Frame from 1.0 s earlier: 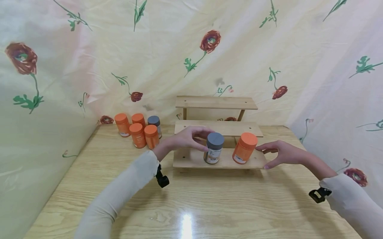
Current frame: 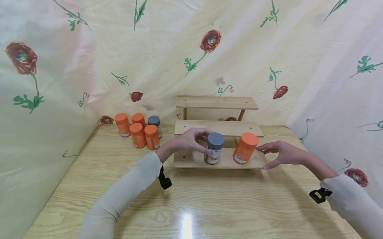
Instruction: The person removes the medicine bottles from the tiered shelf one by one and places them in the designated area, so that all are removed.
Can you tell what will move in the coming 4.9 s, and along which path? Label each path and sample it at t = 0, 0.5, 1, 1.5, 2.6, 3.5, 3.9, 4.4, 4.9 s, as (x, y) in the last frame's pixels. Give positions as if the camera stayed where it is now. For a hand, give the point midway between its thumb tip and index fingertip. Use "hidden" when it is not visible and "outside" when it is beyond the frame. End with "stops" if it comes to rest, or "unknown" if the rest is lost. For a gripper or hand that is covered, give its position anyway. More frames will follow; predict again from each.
gray-lidded medicine bottle: (214, 148) (213, 148) (210, 146) (203, 140) (169, 129) (140, 116) (129, 114) (121, 116) (115, 122)
left hand: (219, 144) (218, 144) (216, 141) (207, 136) (173, 125) (144, 112) (134, 110) (126, 113) (119, 118)

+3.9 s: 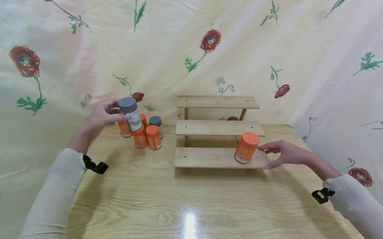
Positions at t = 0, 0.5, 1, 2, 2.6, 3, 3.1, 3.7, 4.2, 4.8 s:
gray-lidded medicine bottle: (130, 114) (123, 117) (116, 122) (115, 129) (120, 132) (122, 134) stops
left hand: (135, 111) (127, 113) (121, 118) (120, 126) (124, 128) (126, 130) stops

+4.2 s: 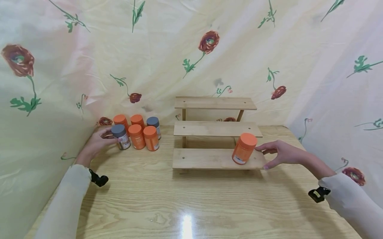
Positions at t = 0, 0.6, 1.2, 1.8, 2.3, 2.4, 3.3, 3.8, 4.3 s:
left hand: (125, 133) (125, 133) (124, 126) (134, 117) (158, 114) (165, 114) (221, 128) (237, 136) (244, 141)

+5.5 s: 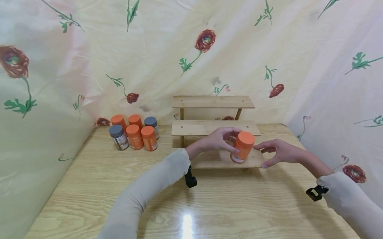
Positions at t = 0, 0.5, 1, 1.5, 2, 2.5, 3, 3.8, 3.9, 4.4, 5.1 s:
orange medicine bottle: (242, 147) (242, 148) (240, 148) (235, 149) (224, 144) (207, 136) (190, 132) (164, 134) (162, 134) (154, 139) (149, 148)
left hand: (248, 142) (248, 143) (246, 144) (241, 145) (231, 140) (213, 132) (195, 129) (169, 131) (166, 131) (159, 137) (153, 145)

